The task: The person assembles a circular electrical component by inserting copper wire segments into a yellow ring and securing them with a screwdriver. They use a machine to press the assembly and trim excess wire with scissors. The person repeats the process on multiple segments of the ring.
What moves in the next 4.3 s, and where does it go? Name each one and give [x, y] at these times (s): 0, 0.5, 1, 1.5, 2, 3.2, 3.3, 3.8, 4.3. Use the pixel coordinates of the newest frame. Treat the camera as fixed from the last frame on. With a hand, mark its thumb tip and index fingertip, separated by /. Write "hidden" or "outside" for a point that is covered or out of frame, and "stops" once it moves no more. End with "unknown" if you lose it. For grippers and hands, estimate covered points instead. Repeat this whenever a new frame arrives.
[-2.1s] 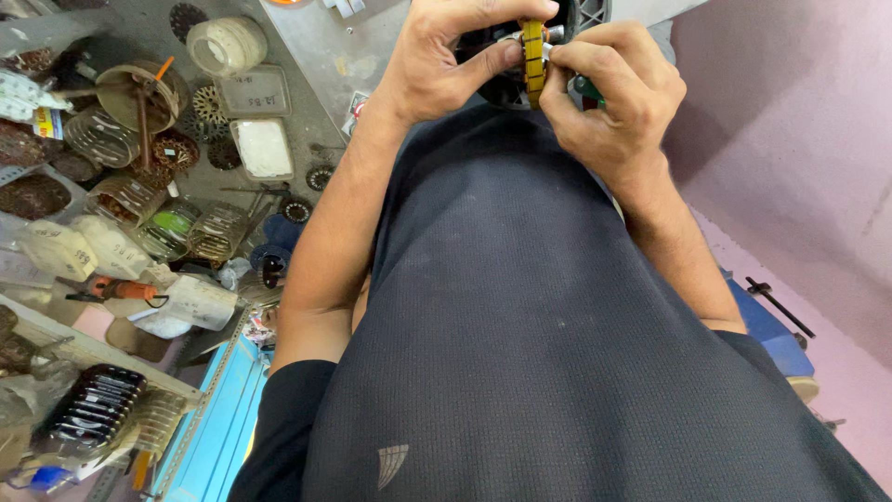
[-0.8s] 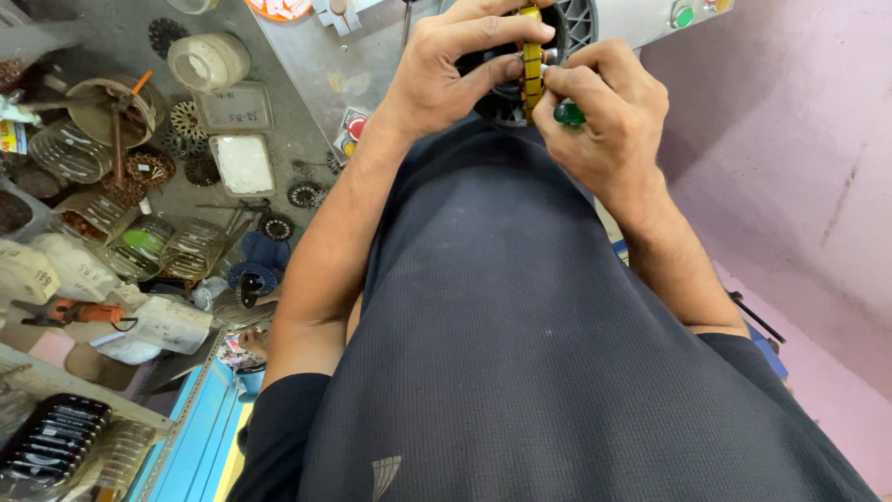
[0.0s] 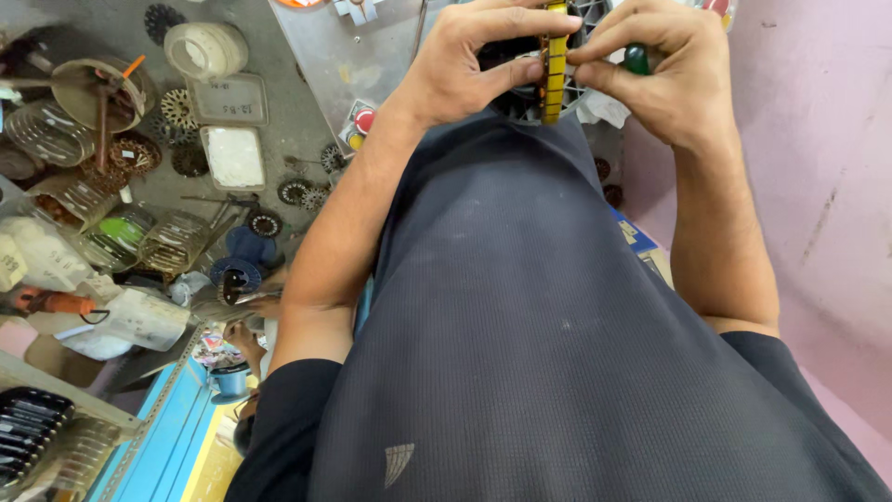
yellow-rimmed stator with copper coils and shaft: [555, 61] [550, 60] [558, 52] [569, 40] [579, 45] [586, 46] [589, 43] [599, 32] [597, 2]
green-handled screwdriver: [636, 59] [634, 24] [625, 49] [680, 51] [685, 76] [686, 39] [713, 42] [675, 10] [778, 18]
left hand: [536, 67]/[562, 19] [541, 73]/[567, 18] [544, 69]/[572, 3] [569, 107]/outside [574, 107]/outside [552, 55]/[577, 13] [555, 51]/[586, 9] [569, 53]/[595, 16] outside
right hand: [578, 74]/[581, 59] [568, 65]/[592, 46] [583, 54]/[587, 47] [706, 44]/[728, 29] [638, 76]/[793, 63] [640, 39]/[749, 8] [656, 32]/[773, 10] [635, 33]/outside [730, 17]/outside

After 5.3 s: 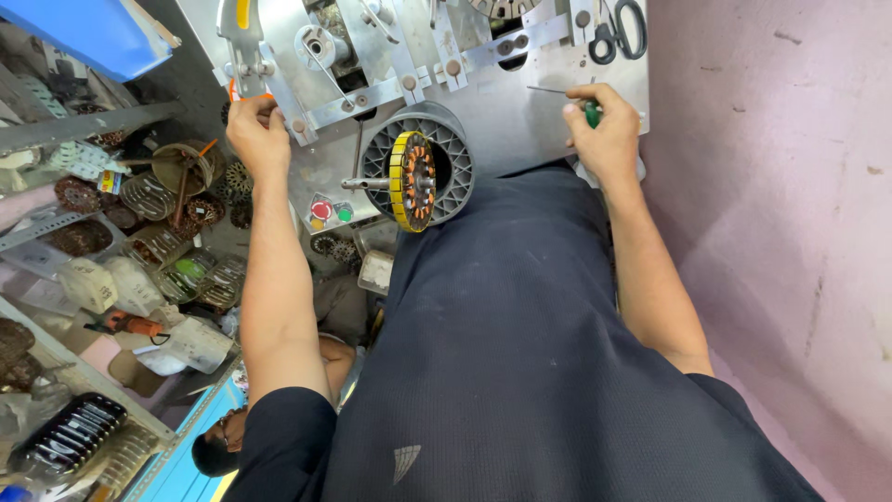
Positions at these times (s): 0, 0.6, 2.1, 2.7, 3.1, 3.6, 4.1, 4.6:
yellow-rimmed stator with copper coils and shaft: [413, 181] [413, 181] [413, 181] [413, 181] [413, 181] [413, 181] [442, 188] [440, 185]
green-handled screwdriver: [587, 106] [520, 38] [521, 7] [456, 231] [447, 268] [491, 245] [487, 230] [475, 229]
partly wound steel stator: [505, 4] [518, 5] outside hidden hidden hidden hidden hidden
small white insulation paper piece: hidden hidden hidden [400, 228] [399, 245] [460, 214] [455, 198] [453, 195]
left hand: [276, 111]/[272, 103] [273, 116]/[269, 105] [278, 114]/[268, 121] [397, 232]/[382, 216] [392, 248]/[381, 242] [410, 204]/[412, 179] [434, 191]/[446, 186] [438, 191]/[450, 177]
right hand: [569, 108]/[573, 92] [477, 27]/outside outside [406, 239]/[407, 216] [408, 244]/[407, 235] [470, 215]/[473, 214] [461, 201]/[464, 201] [458, 202]/[455, 197]

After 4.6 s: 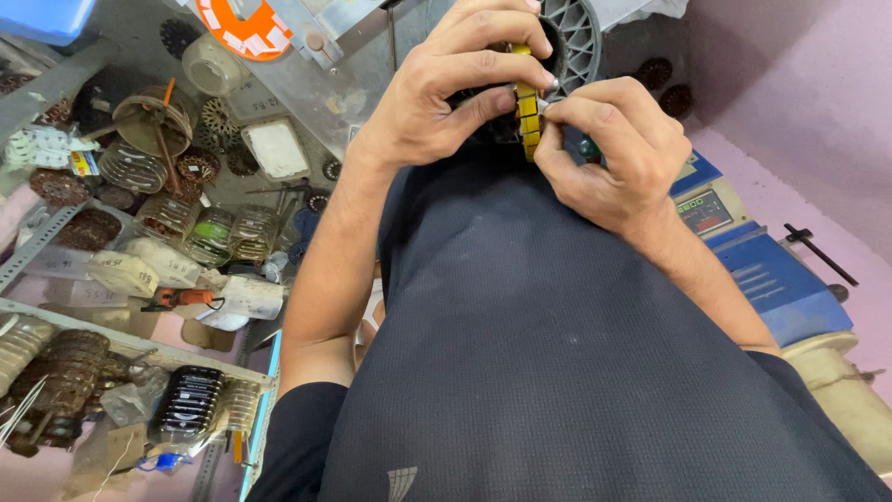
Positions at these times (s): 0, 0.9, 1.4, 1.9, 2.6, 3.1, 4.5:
yellow-rimmed stator with copper coils and shaft: [528, 98] [524, 99] [524, 109] [518, 101] [538, 76] [544, 77] [548, 93]
green-handled screwdriver: [590, 148] [612, 83] [615, 72] [612, 96] [663, 81] [653, 59] [680, 76]
left hand: [522, 106]/[541, 81] [519, 117]/[540, 65] [517, 130]/[533, 69] [505, 114]/[532, 56] [552, 141]/[538, 14] [560, 145]/[549, 14] [566, 141]/[559, 15]
right hand: [550, 112]/[553, 110] [552, 107]/[562, 87] [549, 107]/[566, 92] [548, 87]/[564, 81] [623, 93]/[758, 35] [622, 53]/[776, 14] [628, 79]/[790, 35]

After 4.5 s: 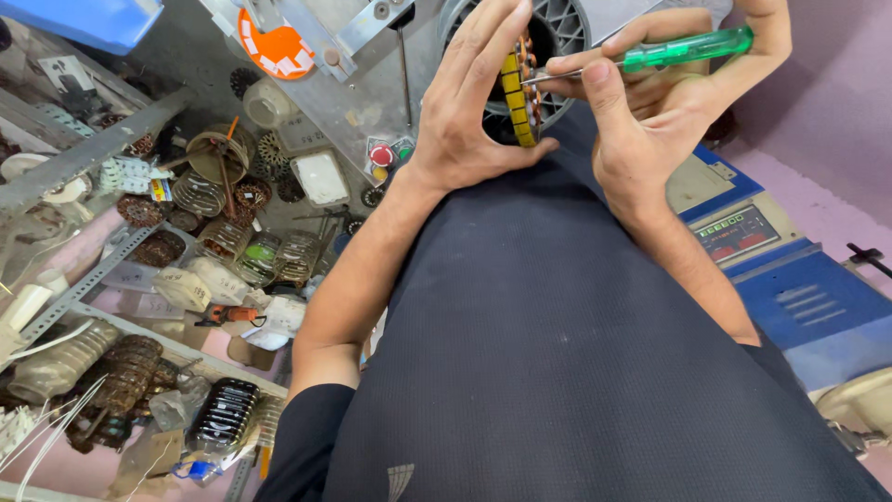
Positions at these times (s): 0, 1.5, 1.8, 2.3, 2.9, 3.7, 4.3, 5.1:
yellow-rimmed stator with copper coils and shaft: [521, 86] [537, 90] [537, 94] [534, 99] [530, 101] stops
green-handled screwdriver: [638, 60] [645, 54] [637, 57] [644, 74] [640, 85] [627, 90] [633, 90] [642, 92]
left hand: [550, 136]/[516, 12] [532, 118]/[536, 100] [534, 125]/[529, 111] [530, 128]/[528, 108] [531, 125]/[526, 108] [528, 135]/[525, 114] [519, 130]/[527, 109] [518, 112]/[533, 82]
right hand: [594, 69]/[731, 10] [598, 49]/outside [600, 53]/outside [599, 89]/[721, 5] [606, 93]/[698, 37] [592, 86]/[672, 44] [603, 106]/[669, 104] [633, 102]/[671, 79]

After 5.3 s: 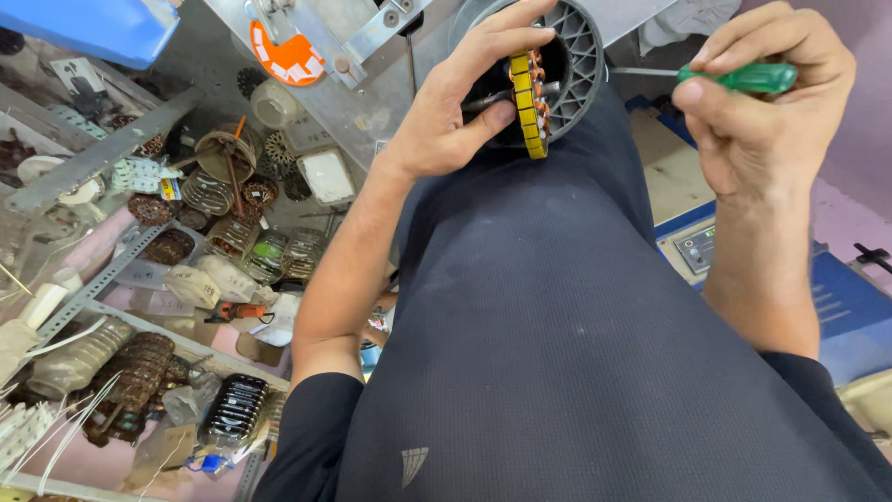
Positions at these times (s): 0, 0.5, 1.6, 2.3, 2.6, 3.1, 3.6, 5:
yellow-rimmed stator with copper coils and shaft: [530, 96] [529, 95] [544, 88] [543, 86] [543, 90] [536, 89] [501, 41] [501, 41]
green-handled screwdriver: [704, 77] [662, 80] [634, 141] [651, 50] [626, 48] [604, 88] outside outside
left hand: [515, 112]/[540, 47] [522, 113]/[544, 76] [538, 105]/[553, 71] [532, 92]/[551, 59] [533, 97]/[552, 64] [530, 89]/[554, 50] [274, 71]/[256, 56] [325, 88]/[303, 79]
right hand: [686, 83]/[725, 73] [615, 87]/[751, 12] [584, 115]/[664, 160] [597, 49]/[711, 10] [587, 55]/outside [557, 77]/[617, 83] outside outside

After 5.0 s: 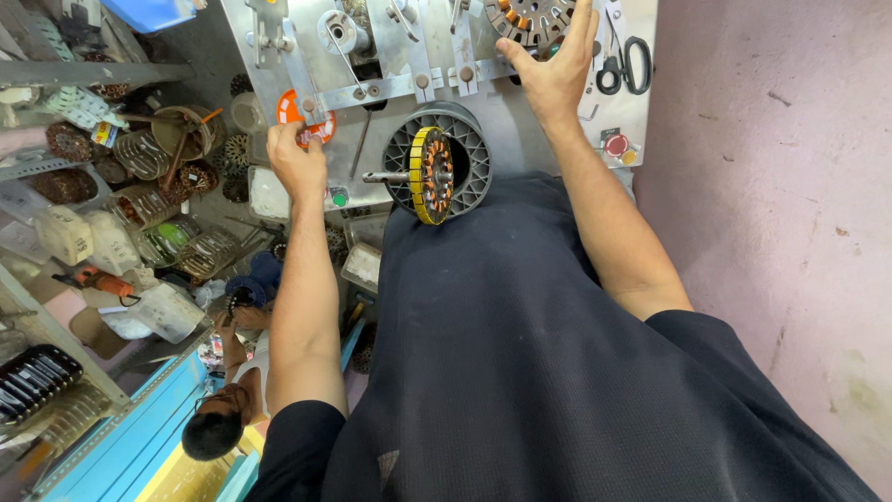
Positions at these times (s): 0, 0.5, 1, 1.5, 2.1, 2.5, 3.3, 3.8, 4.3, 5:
yellow-rimmed stator with copper coils and shaft: [431, 176] [431, 176] [431, 176] [431, 176] [431, 176] [431, 176] [399, 194] [419, 201] [416, 209] [423, 216]
green-handled screwdriver: [555, 49] [552, 28] hidden hidden hidden [543, 272] [420, 267] [417, 251] [406, 252] [405, 238]
partly wound steel stator: [534, 14] [530, 6] [536, 6] outside outside outside hidden hidden hidden hidden
small white insulation paper piece: hidden hidden hidden hidden [421, 184] [476, 239] [378, 229] [383, 209] [379, 206] hidden
left hand: [315, 138]/[302, 125] [314, 140]/[304, 127] [313, 141]/[306, 126] [310, 136]/[304, 124] [407, 182]/[407, 175] [468, 236]/[462, 228] [336, 216]/[330, 182] [375, 216]/[377, 187] [376, 213]/[377, 187] [373, 208]/[376, 191]
right hand: [501, 43]/outside [496, 22]/outside [501, 18]/outside [497, 3]/outside [477, 205]/[482, 175] [491, 233]/[488, 233] [385, 233]/[386, 226] [391, 213]/[387, 212] [392, 214]/[380, 209] [386, 214]/[379, 210]

